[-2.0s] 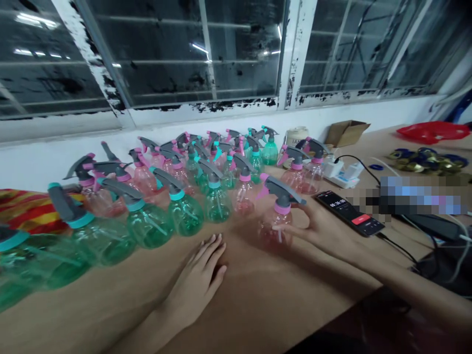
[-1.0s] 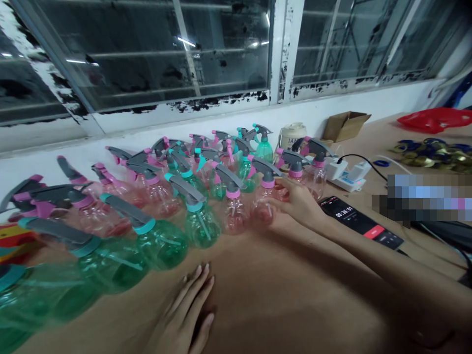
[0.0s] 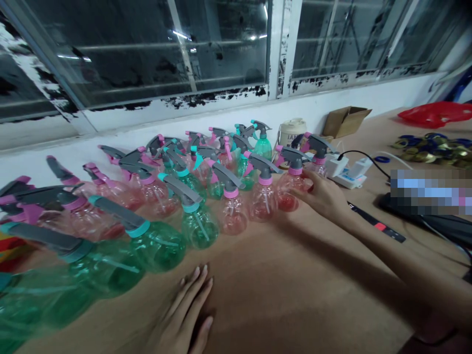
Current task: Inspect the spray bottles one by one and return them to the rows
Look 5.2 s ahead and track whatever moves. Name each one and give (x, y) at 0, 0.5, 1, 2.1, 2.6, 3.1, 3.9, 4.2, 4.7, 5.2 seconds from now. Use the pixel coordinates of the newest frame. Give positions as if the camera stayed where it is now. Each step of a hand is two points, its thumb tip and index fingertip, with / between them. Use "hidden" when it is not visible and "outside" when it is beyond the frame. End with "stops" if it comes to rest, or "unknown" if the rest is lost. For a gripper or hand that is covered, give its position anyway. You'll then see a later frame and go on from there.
pink spray bottle: (291, 182) (307, 196) (292, 252) (245, 296) (235, 291) (232, 296) stops
left hand: (207, 317)/(211, 280) (204, 315)/(211, 279) (210, 315)/(214, 281) (213, 321)/(215, 286) stops
right hand: (290, 188)/(297, 172) (305, 202)/(315, 191) (284, 275)/(303, 242) (223, 287)/(210, 257) (217, 271)/(204, 268) (207, 273)/(222, 281) (205, 273)/(221, 278) (204, 272)/(204, 272) (205, 271)/(221, 274) (206, 276)/(211, 263)

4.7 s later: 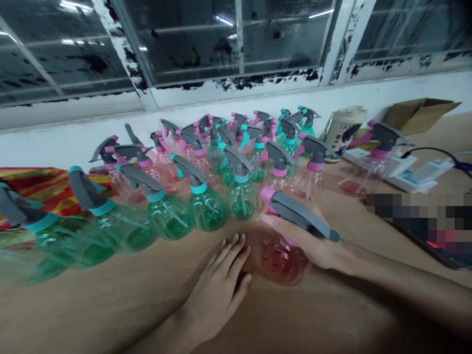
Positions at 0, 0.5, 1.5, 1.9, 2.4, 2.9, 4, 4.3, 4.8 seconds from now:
right hand: (265, 220)/(277, 227) (266, 224)/(268, 216) (267, 222)/(258, 219) (268, 221)/(273, 230) (267, 220)/(277, 230) (269, 219)/(275, 226) (270, 221)/(272, 228) (269, 218)/(282, 225) (268, 220)/(278, 227)

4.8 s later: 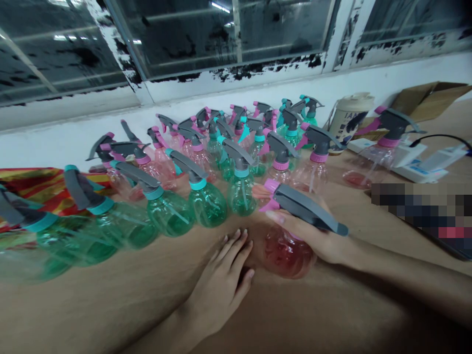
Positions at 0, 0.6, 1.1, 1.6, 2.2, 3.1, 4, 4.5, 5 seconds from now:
pink spray bottle: (290, 237) (290, 238) (292, 239) (291, 240) (304, 244) (351, 169) (343, 162) stops
pink spray bottle: (375, 153) (375, 153) (375, 153) (375, 153) (375, 153) (375, 153) (375, 153) (400, 150) (442, 145)
left hand: (251, 270)/(254, 243) (252, 270)/(253, 243) (251, 270)/(253, 243) (251, 269)/(253, 242) (250, 267)/(251, 243) (240, 262)/(252, 237) unknown
right hand: (269, 215)/(280, 223) (269, 216)/(271, 224) (271, 223)/(266, 223) (271, 250)/(268, 198) (301, 266)/(298, 230) (354, 173)/(356, 158) (403, 145)/(403, 152) unknown

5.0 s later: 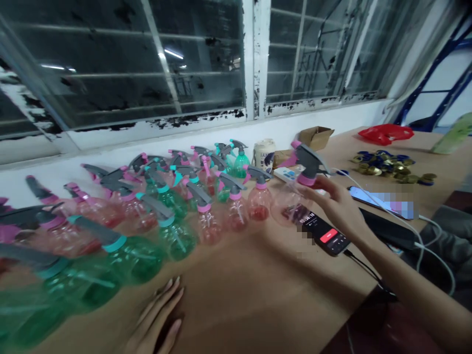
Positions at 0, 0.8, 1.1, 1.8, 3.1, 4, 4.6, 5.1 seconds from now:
pink spray bottle: (296, 191) (158, 346) (163, 348) outside (145, 350) (147, 347) stops
right hand: (300, 187)/(298, 185) outside/(148, 333) outside/(115, 335) (115, 351)/(91, 340) (117, 343)/(114, 334) unknown

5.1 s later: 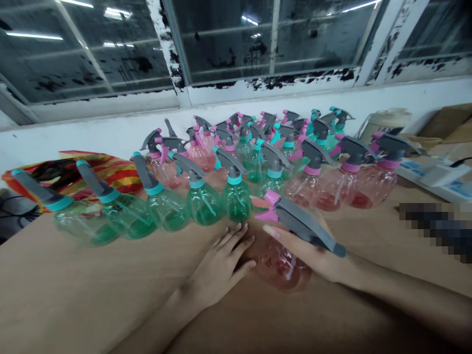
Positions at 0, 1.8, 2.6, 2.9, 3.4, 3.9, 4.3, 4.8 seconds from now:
right hand: (268, 229)/(271, 236) (270, 235)/(253, 214) (267, 235)/(263, 227) (269, 230)/(277, 236) (269, 234)/(266, 231) (268, 235)/(257, 207) (268, 238)/(255, 222) (269, 234)/(284, 242)

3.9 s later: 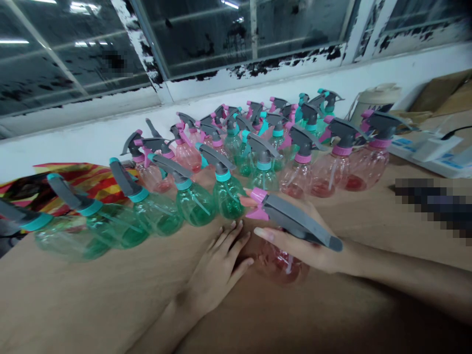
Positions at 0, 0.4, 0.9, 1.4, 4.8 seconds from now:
pink spray bottle: (282, 245) (282, 246) (288, 249) (291, 252) hidden
green spray bottle: (58, 234) (58, 234) (58, 234) (58, 234) (68, 245)
left hand: (252, 259)/(248, 234) (252, 259)/(249, 234) (251, 260)/(249, 235) (249, 256)/(254, 236) (72, 244)/(63, 234)
right hand: (258, 234)/(244, 206) (259, 237)/(244, 222) (258, 233)/(274, 240) (259, 265)/(251, 206) outside

